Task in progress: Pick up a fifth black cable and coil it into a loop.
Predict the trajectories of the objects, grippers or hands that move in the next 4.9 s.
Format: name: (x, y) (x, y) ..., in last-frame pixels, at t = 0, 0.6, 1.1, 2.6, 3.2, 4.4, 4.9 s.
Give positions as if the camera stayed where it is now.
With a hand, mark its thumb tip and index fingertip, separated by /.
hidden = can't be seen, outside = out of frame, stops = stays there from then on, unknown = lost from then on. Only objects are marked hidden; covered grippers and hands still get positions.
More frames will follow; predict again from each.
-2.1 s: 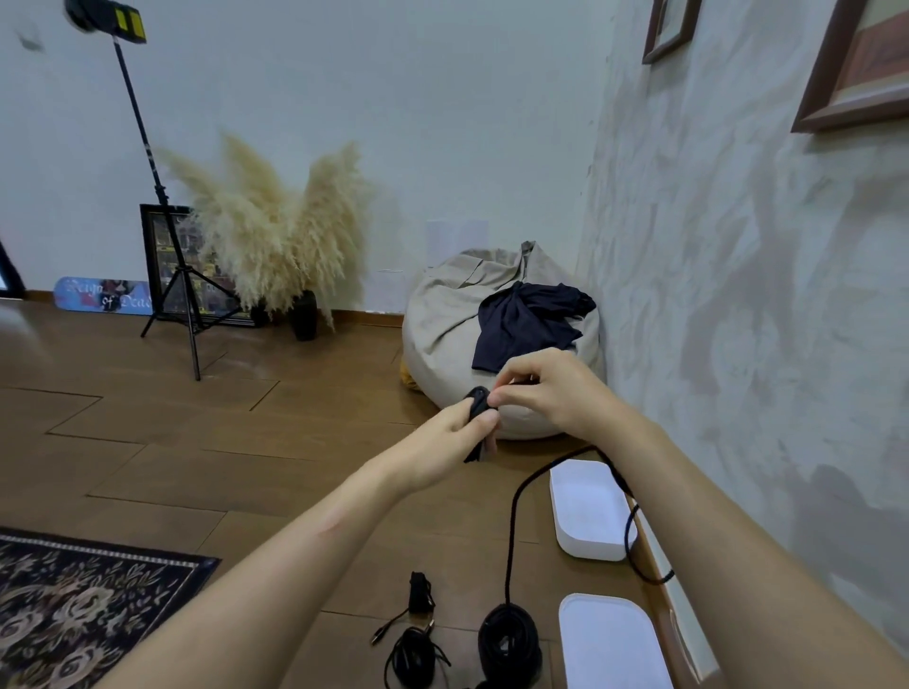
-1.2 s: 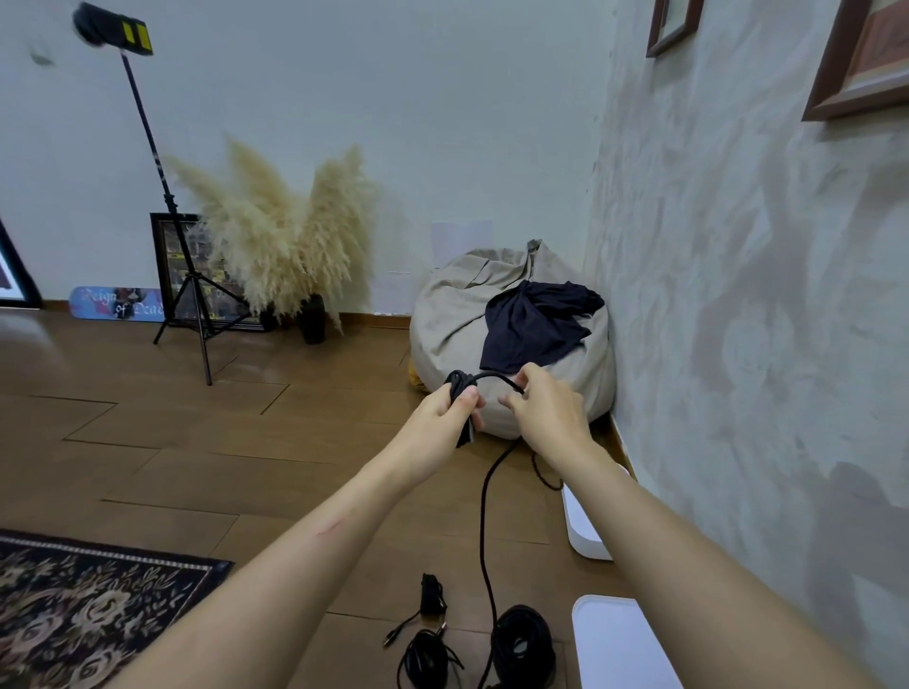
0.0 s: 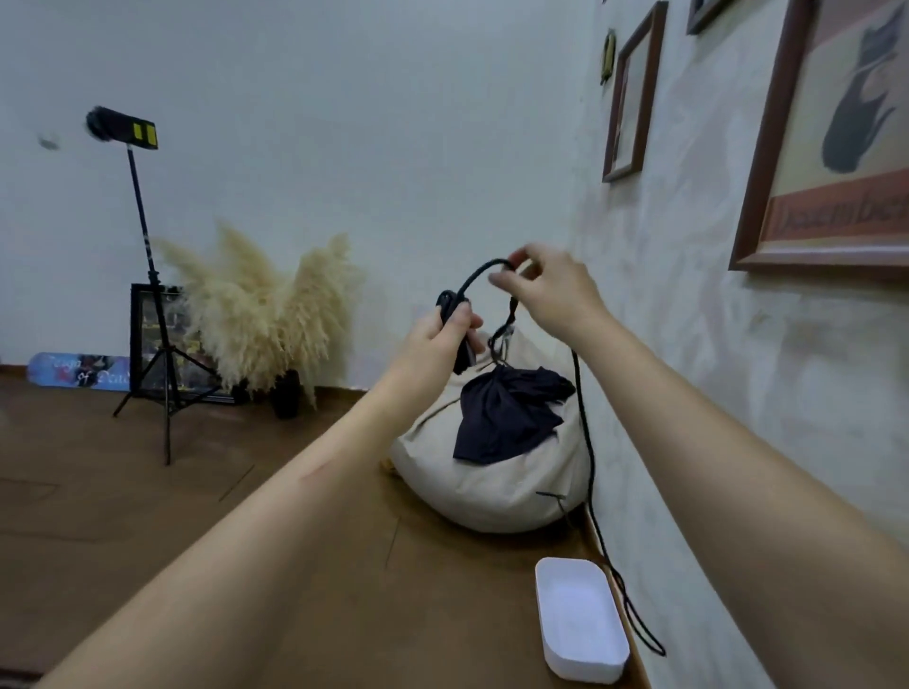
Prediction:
long black braided cable: (454, 310) (445, 510) (435, 490) (418, 547) (424, 559) (415, 546) (415, 537)
left hand: (462, 303)/(480, 327) (452, 503)/(459, 534) (447, 496)/(456, 510) (437, 573)/(432, 568) (440, 559)/(429, 596) (429, 545)/(420, 580) (430, 539)/(430, 566)
right hand: (489, 270)/(502, 274) (456, 469)/(452, 474) (449, 503)/(432, 513) (431, 554)/(445, 548) (451, 530)/(460, 518) (482, 522)/(469, 523) (450, 541)/(447, 505)

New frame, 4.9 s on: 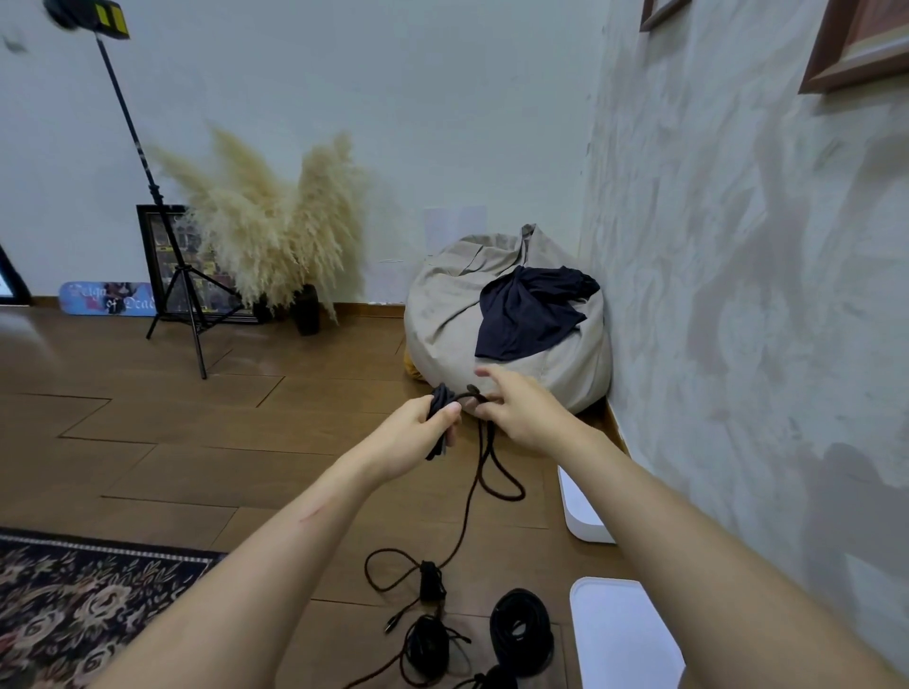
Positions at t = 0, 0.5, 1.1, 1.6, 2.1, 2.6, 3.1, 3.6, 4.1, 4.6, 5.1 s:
long black braided cable: (442, 402) (440, 396) (442, 392) (436, 393) (436, 376) (429, 371) (430, 366) (413, 367) (390, 367) (394, 374) (442, 387)
left hand: (457, 400)/(458, 426) (455, 396)/(452, 420) (456, 390)/(456, 420) (450, 391)/(448, 419) (450, 375)/(453, 402) (442, 369)/(439, 399) (445, 366)/(441, 394) (428, 363)/(424, 393) (404, 360)/(407, 390) (407, 365)/(412, 392) (457, 384)/(465, 411)
right hand: (477, 406)/(472, 376) (467, 394)/(473, 399) (509, 389)/(494, 350) (505, 389)/(528, 401) (492, 361)/(515, 381) (501, 383)/(514, 336) (497, 389)/(513, 366) (500, 399)/(484, 403) (537, 387)/(517, 359) (541, 400)/(521, 368) (477, 371)/(473, 375)

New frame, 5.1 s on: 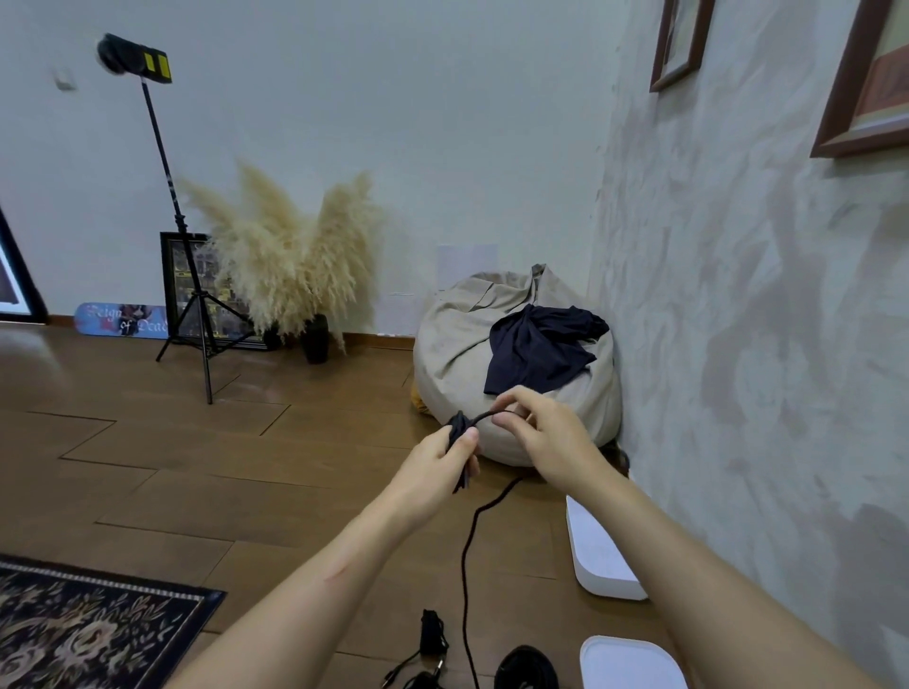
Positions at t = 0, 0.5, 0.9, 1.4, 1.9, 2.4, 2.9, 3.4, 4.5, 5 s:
long black braided cable: (459, 429) (490, 434) (445, 396) (428, 402) (451, 429) (467, 452) (457, 449) (461, 438) (439, 406) (476, 474)
left hand: (474, 426)/(481, 454) (500, 433)/(512, 454) (458, 398)/(471, 405) (447, 407)/(450, 408) (469, 439)/(471, 438) (504, 488)/(488, 467) (481, 472)/(481, 458) (474, 431)/(484, 449) (458, 416)/(459, 412) (504, 496)/(492, 490)
right hand: (495, 414)/(491, 417) (510, 428)/(486, 425) (453, 483)/(447, 481) (461, 499)/(462, 499) (474, 485)/(472, 496) (488, 470)/(478, 477) (486, 469)/(483, 456) (495, 448)/(497, 413) (462, 487)/(454, 490) (503, 456)/(485, 468)

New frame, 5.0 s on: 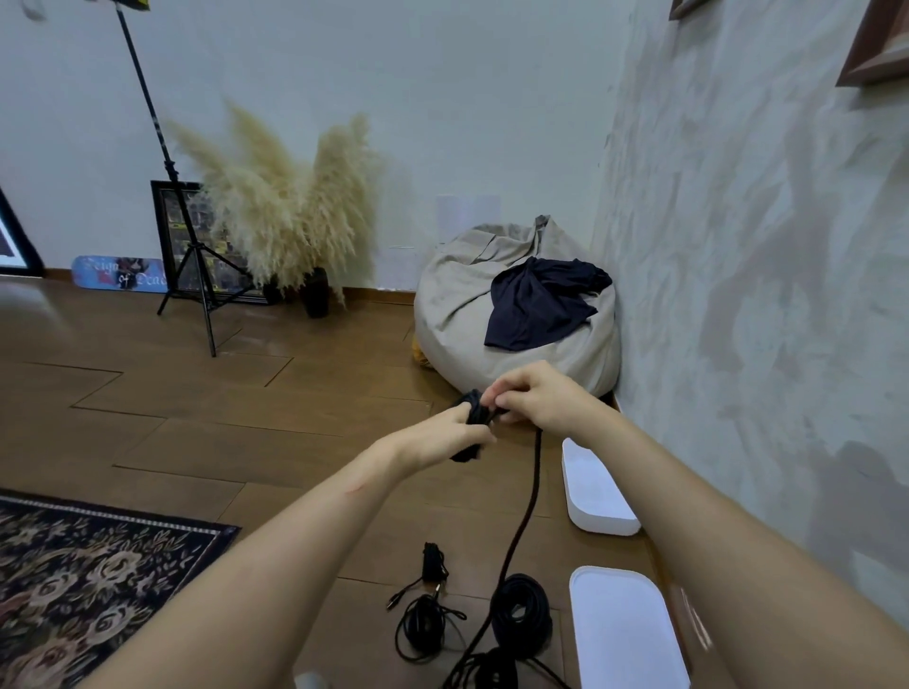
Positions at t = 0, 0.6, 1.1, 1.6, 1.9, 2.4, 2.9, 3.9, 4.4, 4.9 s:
long black braided cable: (474, 413) (454, 387) (459, 387) (466, 389) (457, 377) (459, 383) (440, 374) (460, 366) (465, 374) (462, 379)
left hand: (501, 433)/(490, 429) (475, 398)/(460, 409) (480, 398)/(475, 403) (486, 401)/(470, 415) (478, 385)/(452, 406) (479, 391)/(456, 409) (465, 379)/(445, 397) (480, 375)/(471, 391) (490, 379)/(486, 391) (481, 384)/(474, 402)
right hand: (501, 396)/(483, 407) (491, 382)/(472, 377) (475, 411)/(471, 387) (483, 419)/(481, 399) (486, 403)/(475, 392) (491, 413)/(476, 381) (477, 398)/(486, 344) (520, 352)/(507, 337) (476, 404)/(488, 358) (478, 410)/(488, 364)

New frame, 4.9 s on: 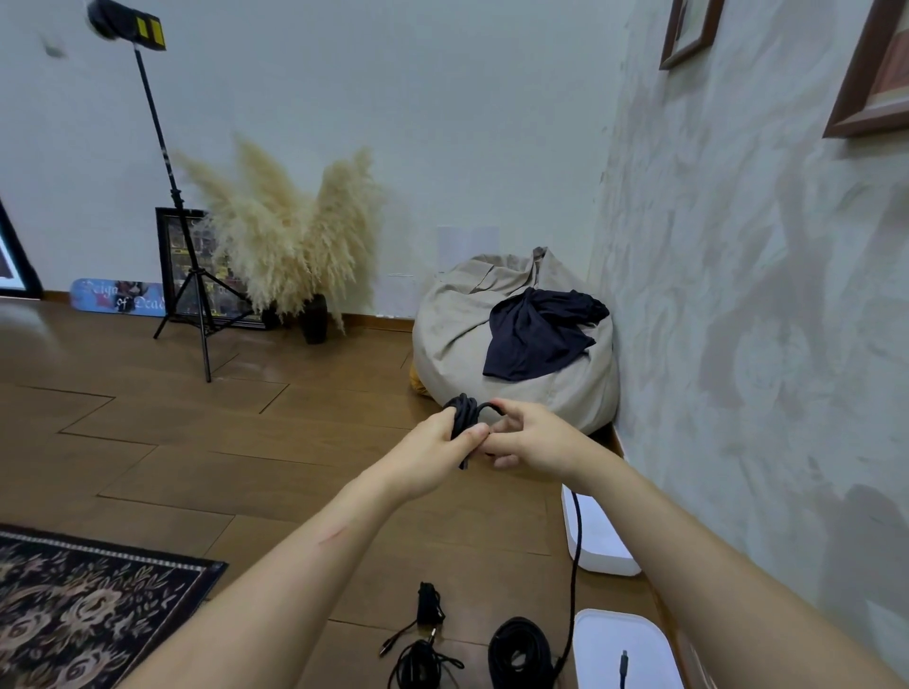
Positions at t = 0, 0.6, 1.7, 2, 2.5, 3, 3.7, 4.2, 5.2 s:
long black braided cable: (464, 415) (455, 403) (431, 394) (384, 390) (458, 401) (489, 391) (468, 379) (431, 376) (474, 400)
left hand: (484, 421)/(476, 439) (477, 411)/(449, 431) (458, 401)/(437, 420) (403, 383)/(399, 411) (471, 396)/(477, 425) (504, 391)/(511, 411) (483, 388)/(490, 384) (452, 376)/(458, 379) (493, 405)/(492, 432)
right hand: (481, 447)/(490, 399) (497, 440)/(472, 415) (522, 476)/(521, 485) (548, 434)/(538, 434) (501, 375)/(495, 384) (511, 370)/(494, 367) (479, 424)/(465, 436) (452, 451)/(446, 468) (512, 401)/(511, 403)

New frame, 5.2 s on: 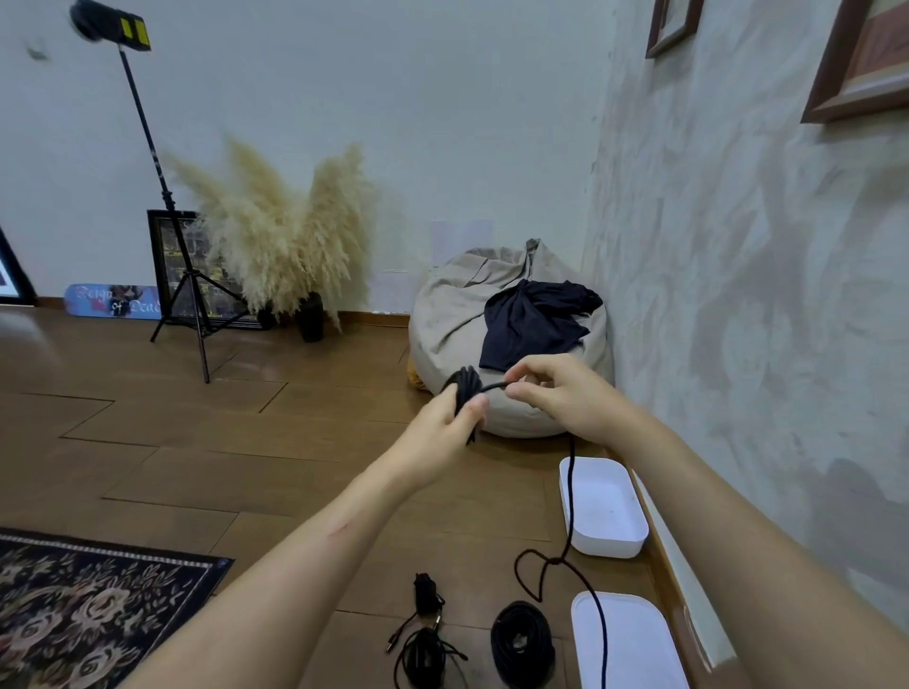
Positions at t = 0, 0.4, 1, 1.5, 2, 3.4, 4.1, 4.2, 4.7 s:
long black braided cable: (467, 389) (481, 392) (486, 400) (498, 389) (492, 382) (478, 384) (475, 390) (480, 395) (489, 394)
left hand: (485, 393)/(486, 419) (496, 388)/(500, 417) (500, 396)/(504, 428) (504, 388)/(520, 411) (497, 377)/(515, 400) (497, 376)/(502, 401) (482, 384)/(491, 419) (488, 384)/(495, 421) (494, 384)/(507, 416)
right hand: (504, 388)/(503, 390) (511, 357)/(513, 359) (506, 362)/(519, 362) (515, 358)/(506, 358) (507, 367)/(488, 375) (491, 368)/(502, 373) (496, 366)/(505, 369) (497, 361)/(502, 361) (514, 364)/(511, 378)

